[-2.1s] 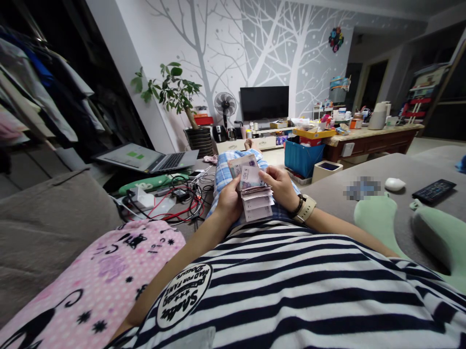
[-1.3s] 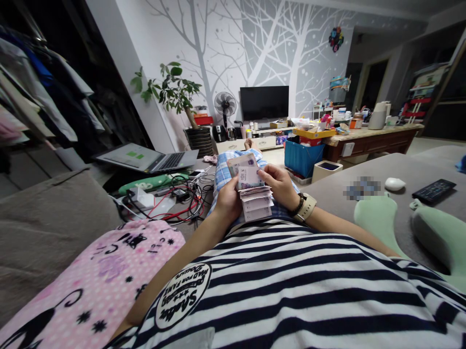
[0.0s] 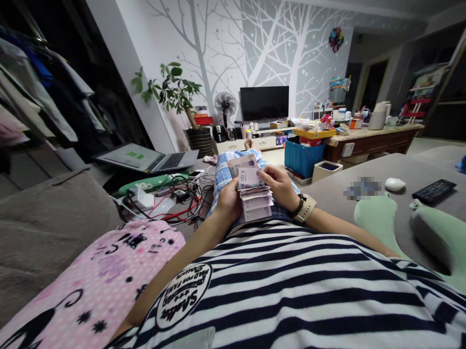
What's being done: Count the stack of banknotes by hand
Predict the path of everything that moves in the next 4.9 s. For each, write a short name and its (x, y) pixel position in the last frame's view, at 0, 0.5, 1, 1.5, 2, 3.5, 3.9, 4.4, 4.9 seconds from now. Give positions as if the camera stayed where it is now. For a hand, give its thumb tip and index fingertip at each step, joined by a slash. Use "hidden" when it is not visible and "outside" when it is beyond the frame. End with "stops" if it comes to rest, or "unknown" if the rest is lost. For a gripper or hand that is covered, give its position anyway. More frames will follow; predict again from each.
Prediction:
right hand: (252, 170)/(265, 181) (252, 170)/(263, 181) (252, 170)/(261, 183) (247, 173)/(265, 181) (247, 173)/(264, 181) (260, 164)/(265, 183) (242, 177)/(264, 178) (246, 175)/(265, 181) (248, 173)/(263, 180)

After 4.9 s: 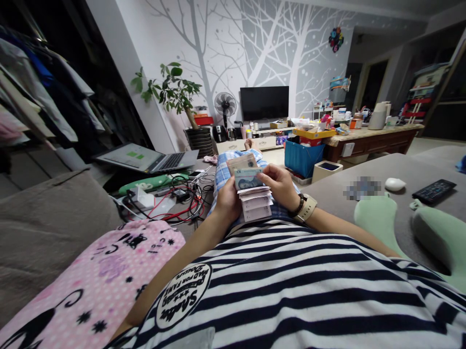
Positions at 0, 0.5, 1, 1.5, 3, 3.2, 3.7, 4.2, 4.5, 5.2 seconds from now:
left hand: (241, 167)/(250, 164) (242, 167)/(250, 164) (243, 168)/(252, 165) (240, 168)/(251, 165) (241, 167)/(251, 164) (243, 167)/(252, 164) (241, 165)/(252, 163) (242, 170)/(249, 167) (246, 177)/(248, 172) (244, 174)/(250, 168)

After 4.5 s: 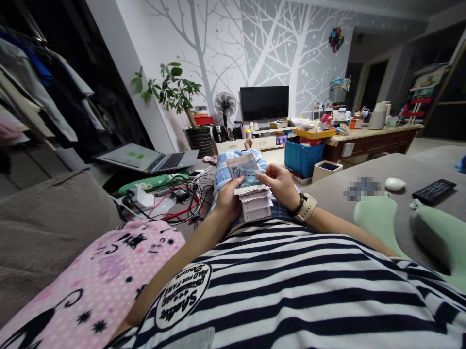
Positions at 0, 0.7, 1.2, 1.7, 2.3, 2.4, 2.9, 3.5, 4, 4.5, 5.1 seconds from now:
left hand: (246, 176)/(248, 171) (243, 174)/(250, 168) (244, 172)/(249, 168) (244, 172)/(250, 170) (244, 173)/(249, 167) (244, 171)/(250, 166) (244, 170)/(251, 168) (242, 167)/(251, 167) (247, 177)/(248, 172) (241, 171)/(249, 167) (243, 174)/(249, 167)
right hand: (245, 172)/(266, 180) (254, 168)/(264, 181) (253, 169)/(261, 180) (253, 169)/(261, 180) (252, 169)/(261, 179) (252, 169)/(261, 179) (252, 169)/(261, 180) (256, 167)/(262, 184) (246, 173)/(266, 178) (253, 168)/(266, 181) (253, 167)/(264, 181)

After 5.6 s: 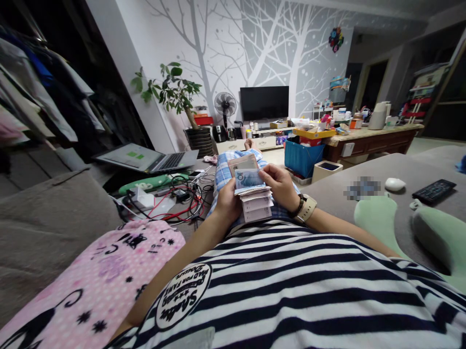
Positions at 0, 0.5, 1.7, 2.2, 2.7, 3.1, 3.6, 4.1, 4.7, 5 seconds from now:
right hand: (253, 170)/(262, 179) (254, 168)/(263, 182) (251, 172)/(265, 179) (252, 171)/(263, 179) (252, 171)/(262, 179) (252, 172)/(262, 180) (257, 167)/(261, 182) (243, 178)/(263, 175) (247, 173)/(266, 182) (247, 174)/(263, 182)

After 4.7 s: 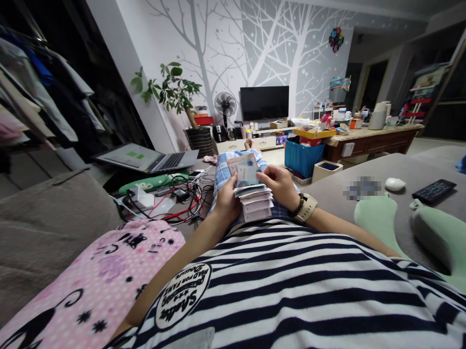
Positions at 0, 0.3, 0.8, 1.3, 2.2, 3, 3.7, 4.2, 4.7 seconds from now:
left hand: (241, 169)/(248, 167) (243, 172)/(249, 166) (245, 175)/(249, 164) (246, 173)/(250, 165) (241, 168)/(248, 165) (248, 176)/(248, 169) (242, 174)/(249, 167) (246, 171)/(250, 165) (246, 173)/(250, 167)

